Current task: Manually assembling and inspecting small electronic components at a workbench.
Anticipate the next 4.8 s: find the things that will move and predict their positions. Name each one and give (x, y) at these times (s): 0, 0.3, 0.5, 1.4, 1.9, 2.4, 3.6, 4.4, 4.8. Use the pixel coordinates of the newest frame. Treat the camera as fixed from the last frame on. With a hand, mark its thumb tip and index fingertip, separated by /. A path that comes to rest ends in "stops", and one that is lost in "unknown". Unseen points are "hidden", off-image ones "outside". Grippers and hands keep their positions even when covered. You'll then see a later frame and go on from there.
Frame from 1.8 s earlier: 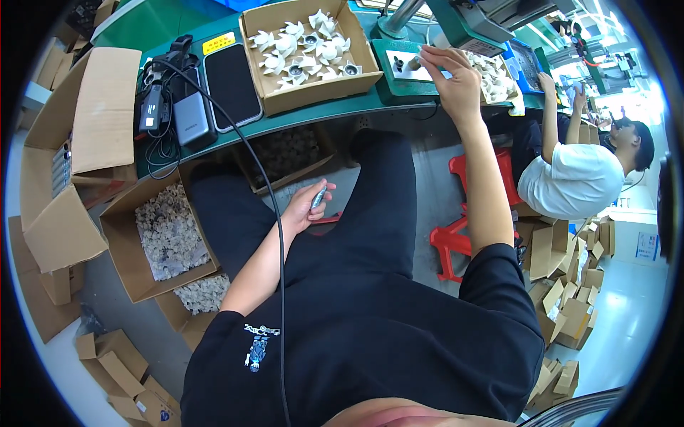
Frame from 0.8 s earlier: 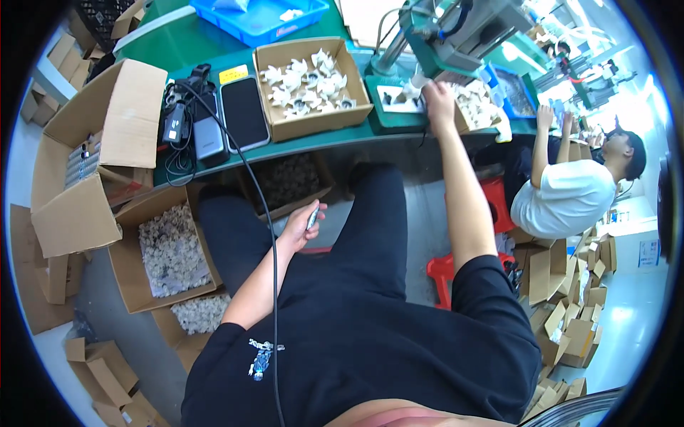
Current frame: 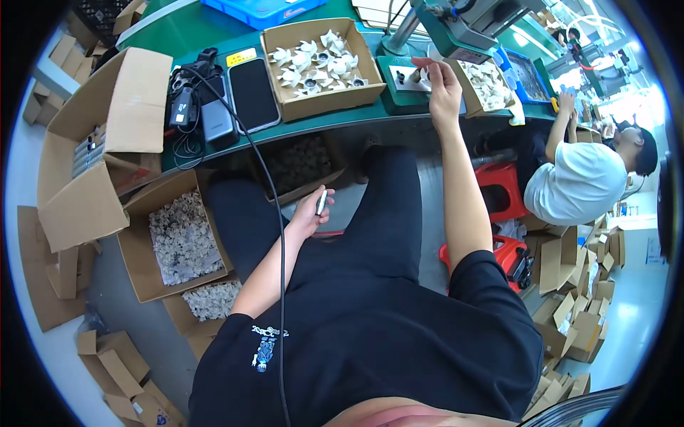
stack of small metal rings: (322, 202) (321, 204) (321, 204) (325, 199) (336, 214) (338, 200) hidden hidden (331, 216)
white plastic impeller: (424, 76) (442, 89) (435, 88) (370, 35) hidden hidden hidden hidden hidden
small metal ring: hidden hidden hidden hidden (348, 205) (418, 73) stops
left hand: (321, 187)/(332, 193) (322, 188)/(333, 195) (322, 188)/(333, 196) (324, 186)/(336, 193) (337, 197)/(351, 209) (342, 181)/(353, 189) (427, 207)/(502, 98) (365, 187)/(372, 178) (344, 205)/(347, 202)
right hand: (431, 65)/(420, 62) (471, 81)/(437, 68) (476, 84)/(431, 67) (405, 31)/(379, 16) (347, 206)/(343, 195) (418, 76)/(422, 69) (469, 63)/(471, 55) (468, 87)/(469, 84) (481, 68)/(487, 67)

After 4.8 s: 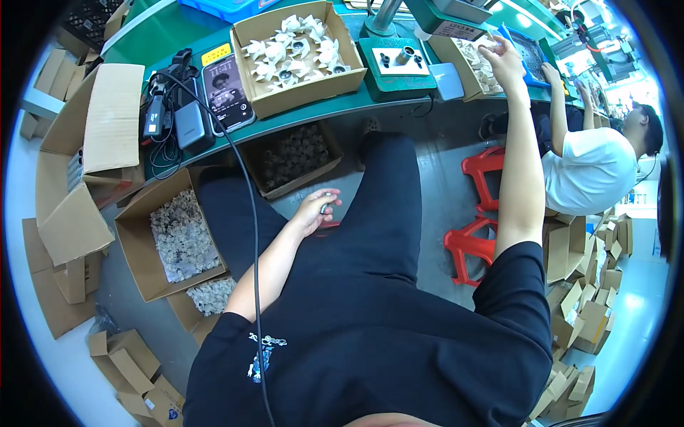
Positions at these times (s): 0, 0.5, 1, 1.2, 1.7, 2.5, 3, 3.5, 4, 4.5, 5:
stack of small metal rings: (324, 208) (326, 208) (328, 204) (328, 205) (327, 200) (342, 193) (341, 192) (345, 193) (358, 187) (353, 189) (350, 191)
white plastic impeller: (486, 45) (421, 48) (413, 50) (406, 49) (411, 54) hidden hidden hidden hidden hidden hidden
small metal ring: hidden hidden hidden hidden hidden hidden (349, 190) (405, 57) (416, 59) (418, 63) (420, 57)
left hand: (337, 197)/(341, 192) (337, 195)/(341, 192) (338, 192)/(341, 190) (339, 193)/(341, 192) (331, 187)/(336, 187) (335, 191)/(341, 188) (339, 188)/(346, 184) (341, 188)/(345, 185) (355, 185)/(357, 184) (350, 182)/(353, 181) (348, 185)/(350, 184)
right hand: (481, 47)/(487, 45) (420, 55)/(425, 41) (416, 56)/(414, 39) (410, 58)/(405, 42) (424, 43)/(418, 39) (347, 104)/(344, 84) (350, 192)/(349, 178) (406, 53)/(409, 45) (409, 56)/(409, 44) (413, 62)/(411, 48) (474, 52)/(480, 51)

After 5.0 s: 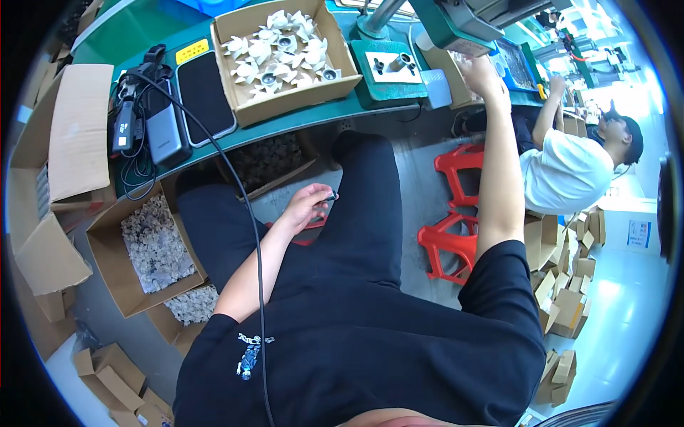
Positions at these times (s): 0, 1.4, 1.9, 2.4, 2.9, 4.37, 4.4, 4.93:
stack of small metal rings: (330, 197) (330, 196) (325, 202) (321, 198) (326, 196) (339, 210) stops
white plastic impeller: hidden (406, 60) (406, 59) (406, 59) (397, 78) hidden hidden hidden
left hand: (328, 191)/(330, 190) (328, 190)/(331, 190) (326, 193)/(329, 193) (321, 190)/(324, 190) (326, 190)/(328, 189) (335, 202)/(339, 200) stops
right hand: (460, 57)/(466, 56) (411, 50)/(400, 52) (425, 46)/(415, 46) (421, 51)/(413, 43) (381, 74)/(414, 50) (408, 54)/(413, 48) (420, 51)/(425, 46) (480, 76)/(479, 65)

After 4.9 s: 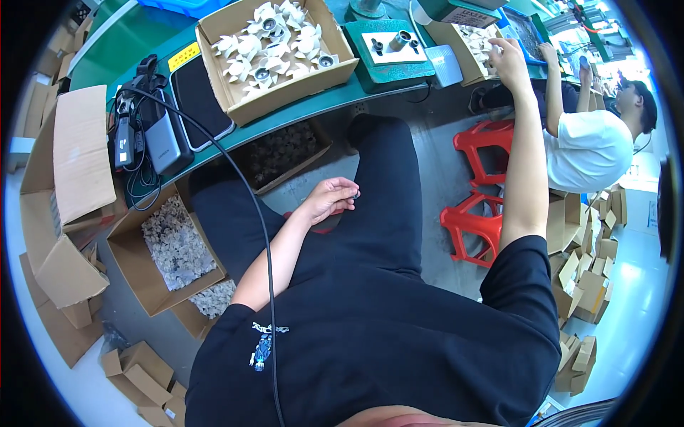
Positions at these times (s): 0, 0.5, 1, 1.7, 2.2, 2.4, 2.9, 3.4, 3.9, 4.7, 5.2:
stack of small metal rings: (355, 194) (354, 194) (353, 194) (352, 194) (345, 190) (343, 189) (336, 190) (335, 182) (330, 183) (331, 188) (334, 190)
white plastic impeller: hidden (434, 34) (412, 35) (406, 33) (404, 36) (404, 36) (385, 63) hidden hidden hidden hidden
small metal ring: hidden hidden hidden hidden hidden hidden hidden hidden (336, 182) (420, 41) (396, 36)
right hand: (494, 52)/(492, 40) (443, 42)/(442, 28) (417, 41)/(416, 27) (413, 48)/(413, 30) (434, 18)/(425, 17) (421, 29)/(415, 24) (390, 64)/(401, 43) (341, 147)/(338, 117) (330, 190)/(324, 174) (398, 37)/(403, 29) (422, 29)/(420, 21)

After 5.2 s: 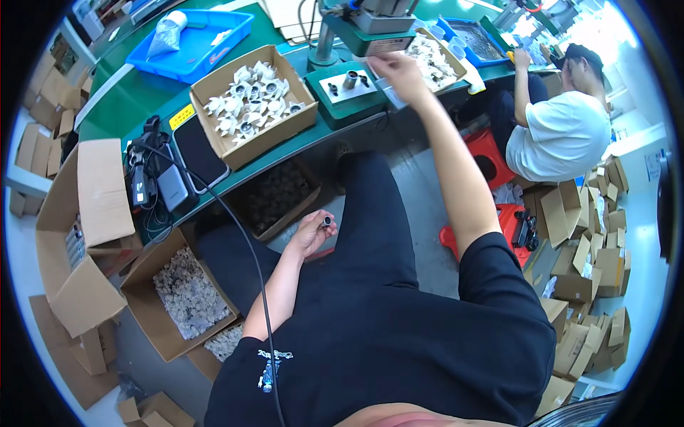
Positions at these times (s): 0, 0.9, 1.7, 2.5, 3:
stack of small metal rings: (326, 222) (329, 220) (330, 221) (317, 218) (309, 216)
right hand: (372, 64)/(370, 57) (366, 75)/(365, 64) (366, 80)/(361, 73) (384, 43)/(372, 51) (355, 79)/(361, 62)

